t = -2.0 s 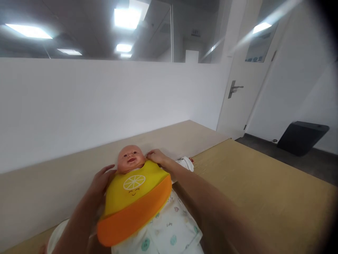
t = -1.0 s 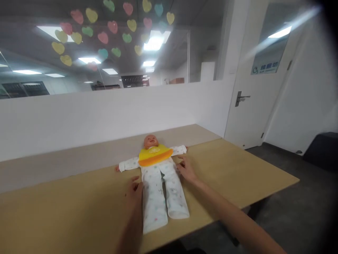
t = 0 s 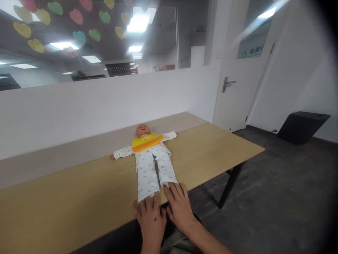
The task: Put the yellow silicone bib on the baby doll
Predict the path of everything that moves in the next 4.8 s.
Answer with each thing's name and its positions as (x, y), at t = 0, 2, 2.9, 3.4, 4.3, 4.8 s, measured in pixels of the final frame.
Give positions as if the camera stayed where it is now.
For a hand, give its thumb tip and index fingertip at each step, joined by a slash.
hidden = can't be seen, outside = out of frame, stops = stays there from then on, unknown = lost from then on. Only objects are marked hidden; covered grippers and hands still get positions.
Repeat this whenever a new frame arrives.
left hand: (156, 206)/(156, 193) (157, 229)/(165, 230) (155, 206)/(156, 193) stops

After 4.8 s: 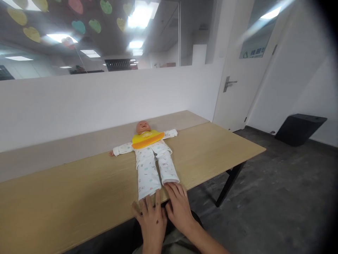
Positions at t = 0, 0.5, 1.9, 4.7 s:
right hand: (173, 203)/(163, 185) (174, 207)/(163, 189) (172, 203)/(164, 193) (171, 203)/(163, 199)

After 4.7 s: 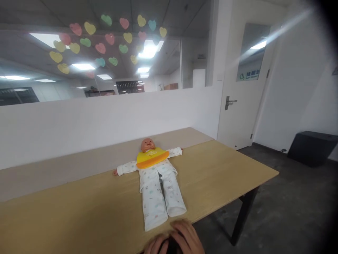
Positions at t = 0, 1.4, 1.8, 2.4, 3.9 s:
baby doll in white patterned pajamas: (155, 169) (155, 169) (155, 169) (155, 169) (156, 186)
right hand: (180, 239)/(170, 232) (181, 239)/(172, 224) (183, 243)/(172, 224) (182, 184)/(181, 179) (180, 192)/(181, 196)

